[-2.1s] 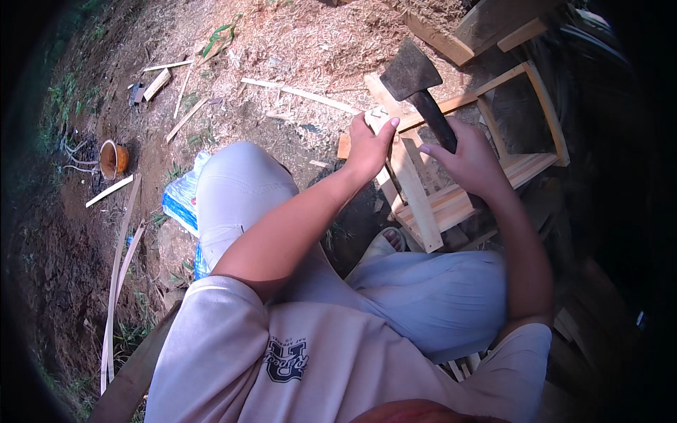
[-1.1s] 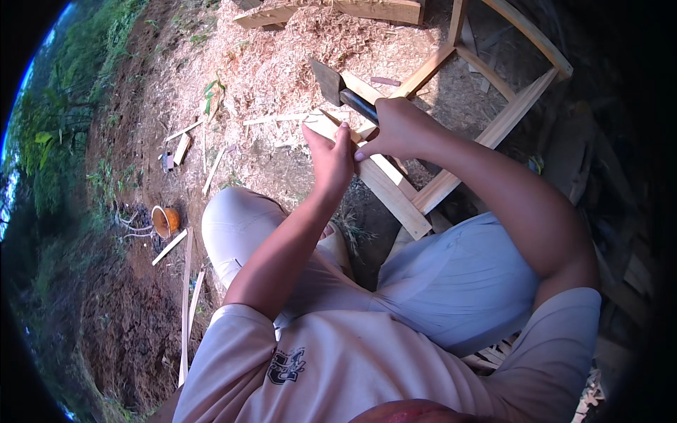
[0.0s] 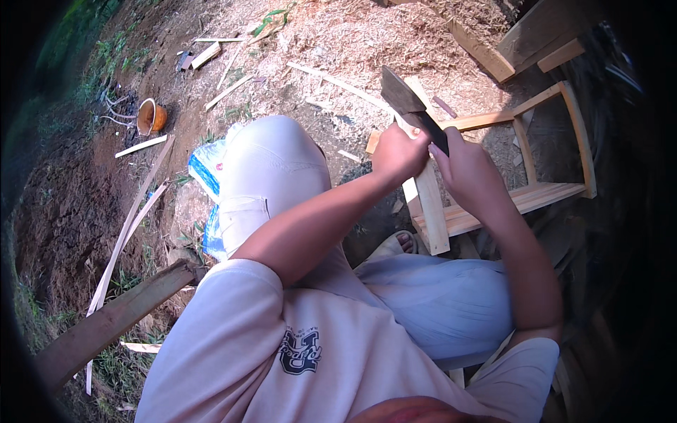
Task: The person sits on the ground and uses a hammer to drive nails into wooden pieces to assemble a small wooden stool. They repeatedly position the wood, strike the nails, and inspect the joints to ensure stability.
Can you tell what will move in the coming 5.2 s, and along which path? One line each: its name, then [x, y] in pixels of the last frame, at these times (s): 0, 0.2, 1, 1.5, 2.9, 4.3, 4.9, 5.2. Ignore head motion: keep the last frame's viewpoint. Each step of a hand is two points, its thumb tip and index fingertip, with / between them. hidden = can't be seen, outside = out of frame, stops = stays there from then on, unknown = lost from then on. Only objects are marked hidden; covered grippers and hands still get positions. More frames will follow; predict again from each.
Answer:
hatchet with black handle: [420, 116] [437, 94] [451, 106] [458, 105] [541, 116] [594, 185] [595, 198] [596, 205]
wooden stool frame: [492, 164] [489, 167] [478, 165] [497, 162] [492, 165] [515, 176] [545, 189] [545, 191]
left hand: [429, 131]/[416, 142] [429, 132]/[418, 147] [432, 135]/[411, 144] [425, 129]/[396, 97] [385, 133]/[392, 111] [441, 131]/[439, 126] [498, 193]/[501, 175] [489, 188]/[497, 171]
right hand: [437, 147]/[449, 143] [441, 135]/[453, 127] [451, 142]/[458, 135] [446, 144]/[455, 147] [523, 148]/[533, 154] [586, 182]/[591, 185] [600, 178]/[605, 178] [603, 184]/[608, 189]

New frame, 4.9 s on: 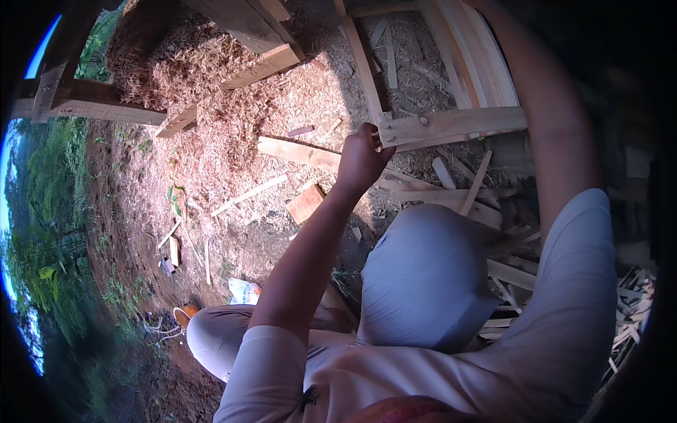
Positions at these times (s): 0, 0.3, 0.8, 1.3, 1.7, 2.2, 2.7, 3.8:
hatchet with black handle: [459, 16] [464, 26] [474, 50] [417, 58] [430, 42] [427, 49] [434, 40] [438, 76]
wooden stool frame: [428, 74] [431, 76] [398, 88] [410, 90] [417, 85] [425, 87] [442, 82] [428, 25]
small wooden block: [306, 203] [309, 201] [313, 198] [330, 165] [372, 160] [375, 147] hidden hidden
left hand: [392, 145]/[378, 127] [384, 150]/[376, 125] [308, 219]/[295, 196] [324, 186]/[312, 158] [362, 172]/[355, 151] [375, 155]/[365, 129] [410, 146]/[413, 83] [400, 128]/[392, 105]
right hand: outside outside [453, 68]/[462, 74] [412, 93]/[432, 98] [422, 76]/[446, 82] [420, 87]/[444, 89] [418, 69]/[439, 73] [415, 93]/[433, 97]

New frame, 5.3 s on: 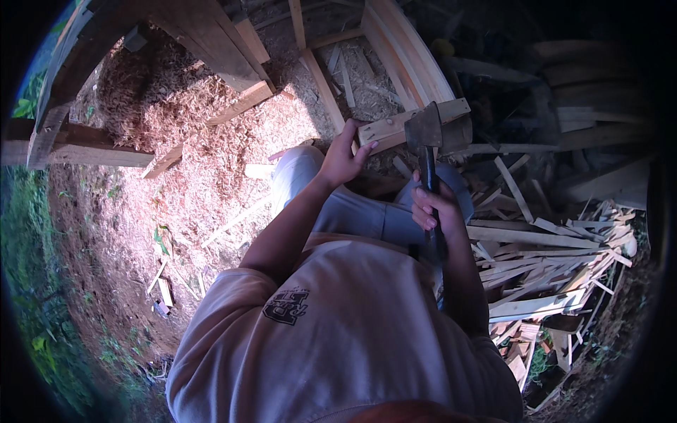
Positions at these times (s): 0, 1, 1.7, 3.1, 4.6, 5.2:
hatchet with black handle: [427, 154] [404, 156] [404, 153] [446, 141] [415, 145] [441, 154]
right hand: [421, 188]/[417, 178] [402, 170]/[405, 181] [399, 170]/[405, 178] [420, 173]/[433, 158] [409, 175]/[421, 166] [415, 182]/[425, 171]

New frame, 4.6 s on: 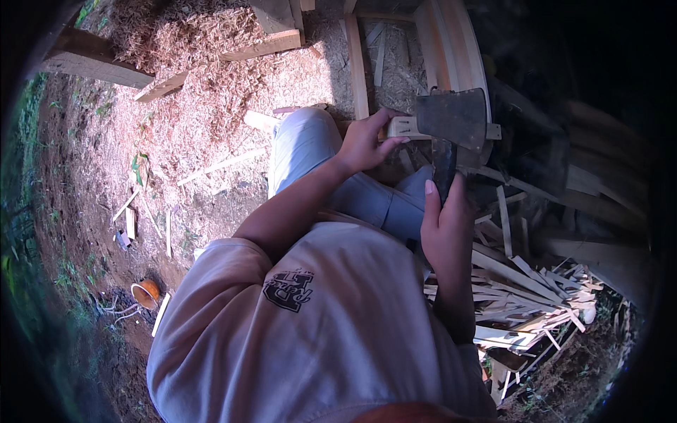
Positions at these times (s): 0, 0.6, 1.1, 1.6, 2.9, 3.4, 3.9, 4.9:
hatchet with black handle: [444, 153] [465, 171] [434, 159] [443, 167] [444, 174] [458, 177] [426, 172] [433, 172]
right hand: [429, 181]/[442, 175] [431, 189]/[443, 181] [427, 187]/[440, 177] [427, 196]/[440, 187] [430, 204]/[429, 209] [434, 202]/[449, 189] [425, 203]/[440, 191] [426, 202]/[439, 192]

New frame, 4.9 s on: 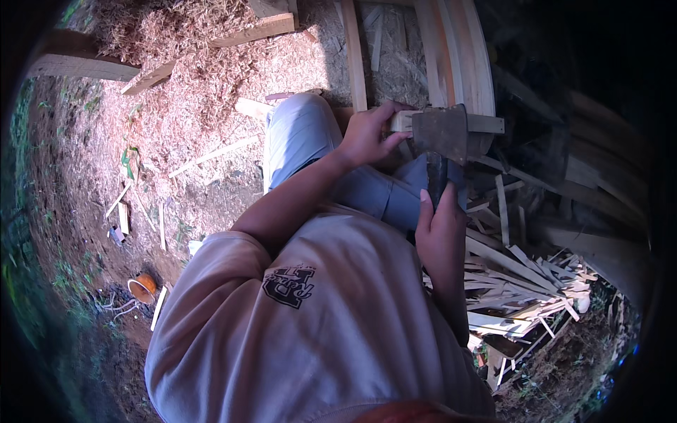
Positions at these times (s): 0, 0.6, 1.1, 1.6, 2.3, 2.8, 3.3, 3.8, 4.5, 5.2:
hatchet with black handle: [437, 164] [431, 141] [456, 151] [471, 169] [480, 169] [449, 155] [456, 177] [470, 146] [450, 146] [448, 139]
right hand: [429, 195]/[442, 184] [423, 167]/[432, 161] [428, 171]/[446, 158] [431, 174]/[444, 169] [438, 175]/[446, 172] [430, 179]/[428, 177] [442, 195]/[444, 197] [460, 156]/[465, 147] [466, 157]/[468, 143] [475, 140]/[467, 124]

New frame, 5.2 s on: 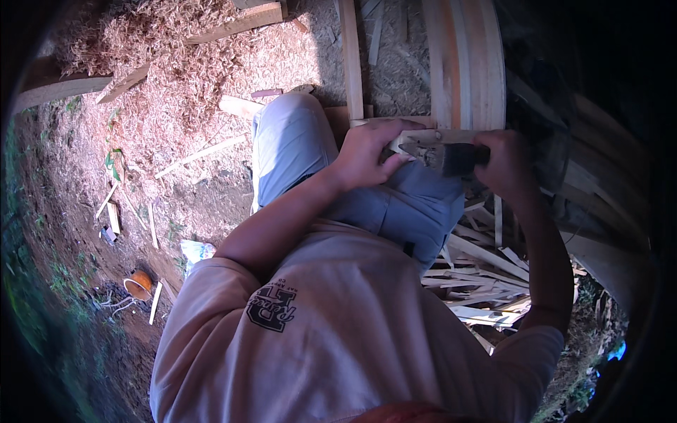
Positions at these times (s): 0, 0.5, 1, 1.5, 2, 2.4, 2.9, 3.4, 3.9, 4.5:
hatchet with black handle: [453, 159] [444, 131] [486, 162] [470, 179] [436, 148] [447, 147] [443, 202] [476, 213] [473, 212] [439, 191]
wooden stool frame: [419, 69] [419, 69] [420, 70] [429, 72] [438, 70] [440, 70] [433, 73] [421, 67] stops
left hand: [401, 157]/[420, 126] [403, 154]/[411, 123] [406, 159]/[416, 129] [405, 156]/[415, 127] [398, 146]/[405, 123] [398, 144]/[405, 121] [406, 148]/[417, 120] stops
right hand: [481, 162]/[475, 145] [472, 138]/[475, 133] [487, 166]/[494, 159] [453, 210]/[449, 190] [433, 183]/[432, 163] [436, 184]/[437, 160] [429, 229]/[450, 206] [443, 228]/[460, 214] [446, 223]/[455, 214] [427, 213]/[437, 211]

